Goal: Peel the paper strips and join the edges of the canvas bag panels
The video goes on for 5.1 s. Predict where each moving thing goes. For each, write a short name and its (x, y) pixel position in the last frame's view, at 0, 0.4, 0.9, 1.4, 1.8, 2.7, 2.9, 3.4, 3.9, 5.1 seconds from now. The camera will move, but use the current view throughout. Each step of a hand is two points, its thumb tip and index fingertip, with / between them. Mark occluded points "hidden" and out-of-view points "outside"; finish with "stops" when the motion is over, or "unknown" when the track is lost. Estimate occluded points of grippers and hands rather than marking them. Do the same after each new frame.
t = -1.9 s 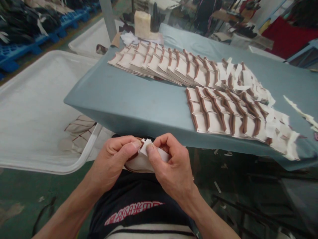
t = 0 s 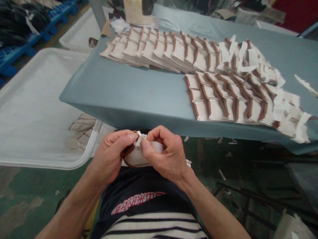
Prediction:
cream canvas bag with brown lining: (137, 156) (138, 154) (140, 154) (141, 153) (143, 154) (150, 166) (144, 176) (142, 188) (144, 182) (152, 182)
white paper strip: (154, 146) (154, 144) (153, 145) (153, 145) (154, 147) (152, 161) (144, 163) (142, 164) (150, 167) (149, 171)
left hand: (139, 139)/(134, 148) (141, 145)/(139, 144) (140, 144)/(141, 146) (140, 143)/(142, 148) (138, 145)/(141, 152) (139, 154)/(145, 161) (130, 155)/(136, 162) (124, 159)/(133, 170) (133, 150)/(139, 160) (134, 151)/(148, 157)
right hand: (143, 143)/(149, 146) (142, 140)/(149, 144) (142, 141)/(150, 145) (146, 138)/(152, 147) (144, 140)/(150, 146) (144, 134)/(150, 150) (153, 128)/(151, 134) (134, 165)/(152, 158) (133, 155)/(157, 151) (148, 156)/(151, 161)

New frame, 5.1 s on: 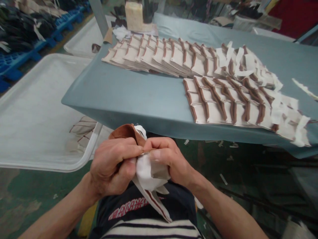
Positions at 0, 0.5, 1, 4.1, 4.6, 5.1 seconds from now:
cream canvas bag with brown lining: (148, 184) (146, 192) (140, 188) hidden hidden hidden
white paper strip: (145, 173) (146, 179) (143, 180) hidden hidden hidden
left hand: (131, 153)/(144, 159) (131, 158)/(143, 156) (133, 158)/(131, 169) unknown
right hand: (144, 158)/(148, 163) (156, 165)/(149, 170) (153, 166)/(147, 172) (158, 155)/(161, 164) unknown

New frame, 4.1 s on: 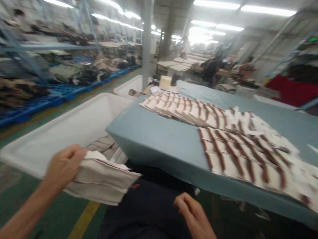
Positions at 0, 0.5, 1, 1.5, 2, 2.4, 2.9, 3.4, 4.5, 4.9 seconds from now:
cream canvas bag with brown lining: (211, 150) (211, 150) (211, 150) (213, 145) (186, 143) (185, 145) (178, 158) (173, 189) (183, 215) (183, 216)

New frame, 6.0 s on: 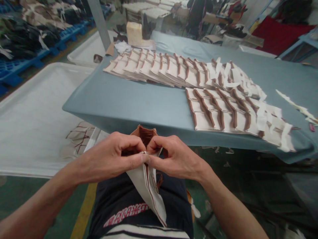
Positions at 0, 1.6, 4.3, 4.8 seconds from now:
cream canvas bag with brown lining: (147, 179) (150, 189) hidden hidden
white paper strip: hidden hidden (205, 62) (205, 54)
left hand: (145, 156)/(141, 165) (147, 161)/(141, 172) unknown
right hand: (144, 158)/(152, 160) (146, 160)/(158, 166) (204, 65)/(209, 64) (200, 54)/(201, 59)

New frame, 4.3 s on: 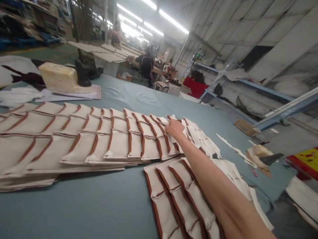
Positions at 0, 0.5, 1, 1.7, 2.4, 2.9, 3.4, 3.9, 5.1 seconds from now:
white paper strip: (164, 121) (165, 131) hidden hidden hidden hidden hidden hidden hidden
right hand: (164, 126)/(168, 123) (159, 131)/(161, 136) unknown

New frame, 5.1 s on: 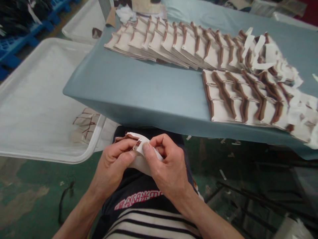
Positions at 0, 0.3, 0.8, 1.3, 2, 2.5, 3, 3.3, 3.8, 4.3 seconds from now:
cream canvas bag with brown lining: (143, 163) (142, 160) (141, 160) (140, 168) (143, 176) (148, 174) (153, 184) (150, 183) (150, 178) (150, 179)
white paper strip: (150, 150) (153, 151) (153, 152) (150, 170) (161, 180) (156, 178) (163, 189) (160, 187) (157, 179) (150, 185)
left hand: (135, 152)/(146, 150) (140, 149)/(146, 147) (139, 144)/(140, 154) (132, 151)/(137, 162) (139, 160)/(148, 170) (144, 156)/(144, 168) (144, 150)/(154, 156) (146, 152)/(152, 152) (141, 145)/(154, 145) (137, 155)/(154, 157)
right hand: (145, 145)/(149, 152) (146, 142)/(149, 150) (144, 144)/(148, 152) (142, 153)/(147, 152) (142, 161)/(151, 159) (148, 149)/(151, 154) (153, 157)/(153, 150) (158, 153)/(170, 152) (155, 147)/(159, 152) (156, 150)/(155, 156)

